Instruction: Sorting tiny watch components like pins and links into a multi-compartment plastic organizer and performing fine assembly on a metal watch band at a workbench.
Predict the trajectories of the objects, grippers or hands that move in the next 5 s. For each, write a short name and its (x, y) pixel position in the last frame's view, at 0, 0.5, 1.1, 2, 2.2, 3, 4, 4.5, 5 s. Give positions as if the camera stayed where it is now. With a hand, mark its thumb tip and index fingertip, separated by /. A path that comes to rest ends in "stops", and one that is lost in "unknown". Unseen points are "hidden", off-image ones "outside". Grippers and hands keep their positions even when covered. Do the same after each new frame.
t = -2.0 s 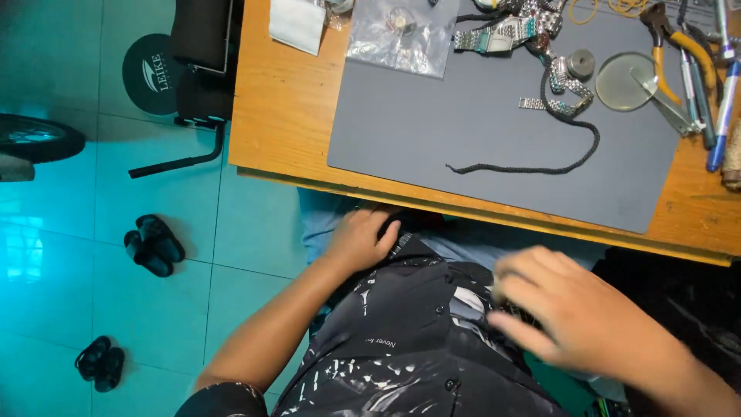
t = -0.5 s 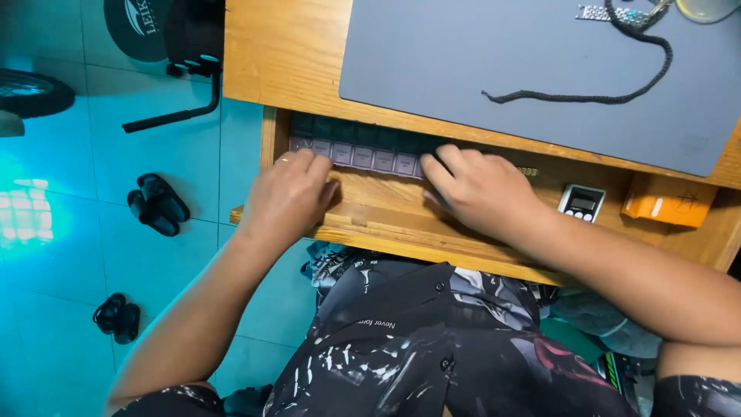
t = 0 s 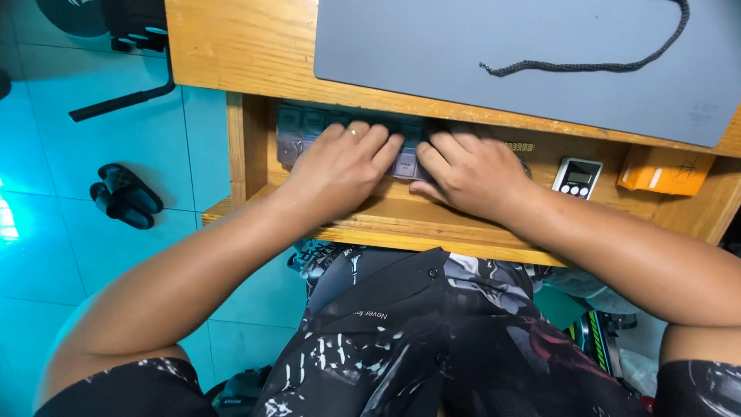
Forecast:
purple and teal compartment organizer: (351, 141) (351, 144) (359, 138) (364, 140) (366, 141) (371, 138) stops
left hand: (382, 166)/(393, 137) (390, 178)/(391, 143) (383, 139)/(375, 140) (413, 177)/(409, 172) (415, 179)/(408, 175) (439, 192)/(423, 173) (433, 188)/(421, 167) (427, 193)/(425, 174) (445, 195)/(433, 163)
right hand: (415, 182)/(424, 148) (419, 175)/(425, 154) (442, 158)/(428, 139) (446, 154)/(438, 142) stops

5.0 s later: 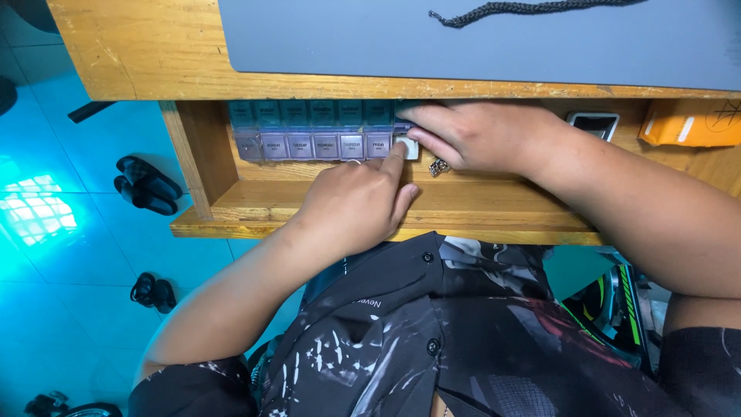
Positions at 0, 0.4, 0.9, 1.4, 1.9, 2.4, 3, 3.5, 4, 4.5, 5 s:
left hand: (412, 192)/(401, 150) (416, 185)/(399, 147) (416, 183)/(401, 149) (419, 183)/(396, 144) (416, 183)/(394, 147) (412, 184)/(394, 148) (408, 177)/(396, 158) (399, 174)/(396, 155) (400, 173)/(391, 151) (383, 170)/(387, 146) (371, 184)/(361, 175)

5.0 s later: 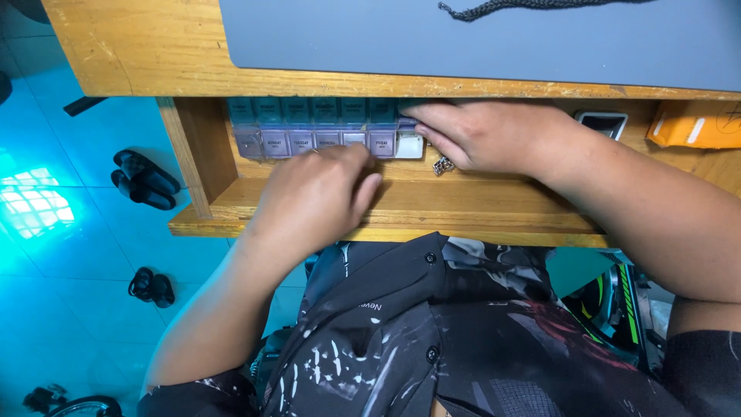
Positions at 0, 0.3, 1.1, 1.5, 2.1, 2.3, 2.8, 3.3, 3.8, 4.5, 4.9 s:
left hand: (376, 185)/(366, 176) (403, 194)/(399, 162) (438, 196)/(404, 151) (439, 196)/(402, 154) (446, 194)/(407, 160) (445, 191)/(404, 158) (440, 187)/(402, 162) (427, 177)/(405, 156) (404, 156)/(401, 156) (400, 161)/(401, 157) (399, 161)/(400, 159)
right hand: (424, 135)/(415, 127) (421, 134)/(416, 128) (422, 133)/(420, 133) (422, 133)/(419, 131) (423, 134)/(421, 131) (423, 136)/(422, 130) (424, 141)/(422, 133) (427, 143)/(421, 137) (428, 143)/(424, 138) stops

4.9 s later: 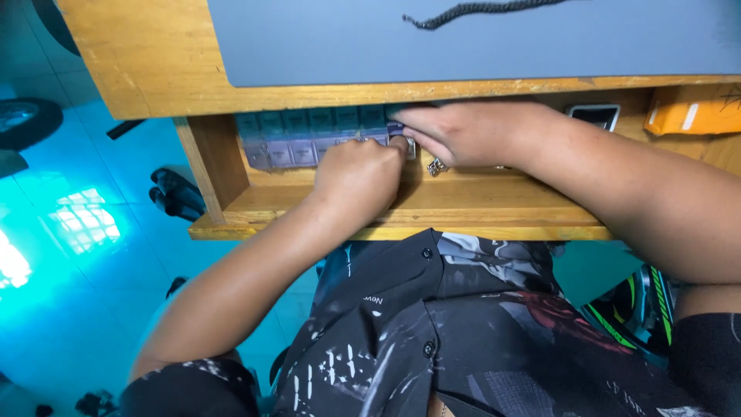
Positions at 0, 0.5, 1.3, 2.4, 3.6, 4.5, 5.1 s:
wooden desk drawer: (460, 181) (460, 181) (460, 181) (469, 168) (478, 148) stops
left hand: (385, 165)/(387, 163) (384, 170)/(384, 166) (380, 169)/(382, 168) (416, 187)/(408, 141) unknown
right hand: (407, 141)/(408, 144) (422, 156)/(414, 148) (411, 171)/(428, 172) (483, 172)/(477, 171) outside outside outside

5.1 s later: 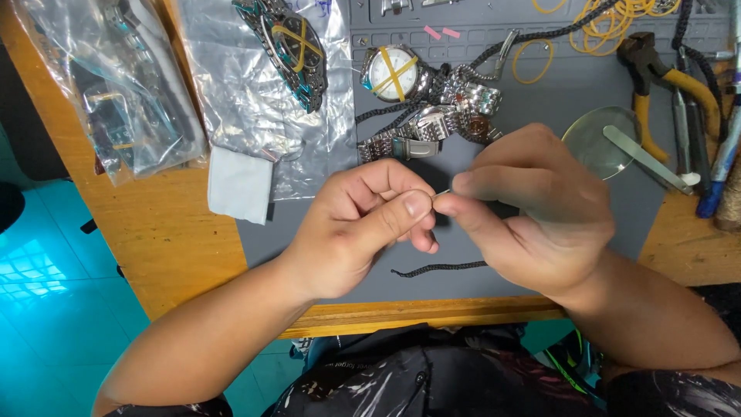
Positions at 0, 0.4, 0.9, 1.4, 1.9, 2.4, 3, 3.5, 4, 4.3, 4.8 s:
left hand: (420, 203)/(429, 210) (422, 198)/(430, 208) (423, 201)/(434, 173) (396, 212)/(423, 196) (316, 236)/(366, 242) outside outside (683, 382)/(652, 368) (676, 45)/(673, 23) (644, 50)/(673, 15) (652, 7)/outside
right hand: (443, 197)/(464, 185) (442, 188)/(456, 192) (500, 173)/(503, 184) (536, 382)/(543, 361) (473, 310)/(479, 293) (488, 387)/(470, 371) (544, 398)/(526, 367) (689, 281)/(675, 276) (689, 272)/(679, 258) (683, 268)/(674, 254) (666, 266)/(666, 251)

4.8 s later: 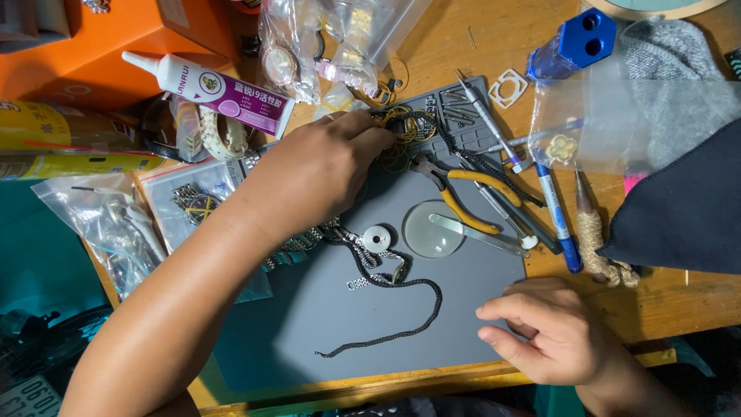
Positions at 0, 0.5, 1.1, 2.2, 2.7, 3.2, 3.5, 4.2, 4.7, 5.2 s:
round wood-framed mirror: (660, 6) (660, 6) (660, 6) outside outside outside (428, 14) (446, 88) (380, 118) (386, 115)
left hand: (364, 153)/(388, 139) (336, 151)/(358, 136) (389, 135)/(397, 128) outside outside outside (339, 56)/outside (381, 150)/(340, 110) (324, 183)/(280, 148) (334, 180)/(293, 146)

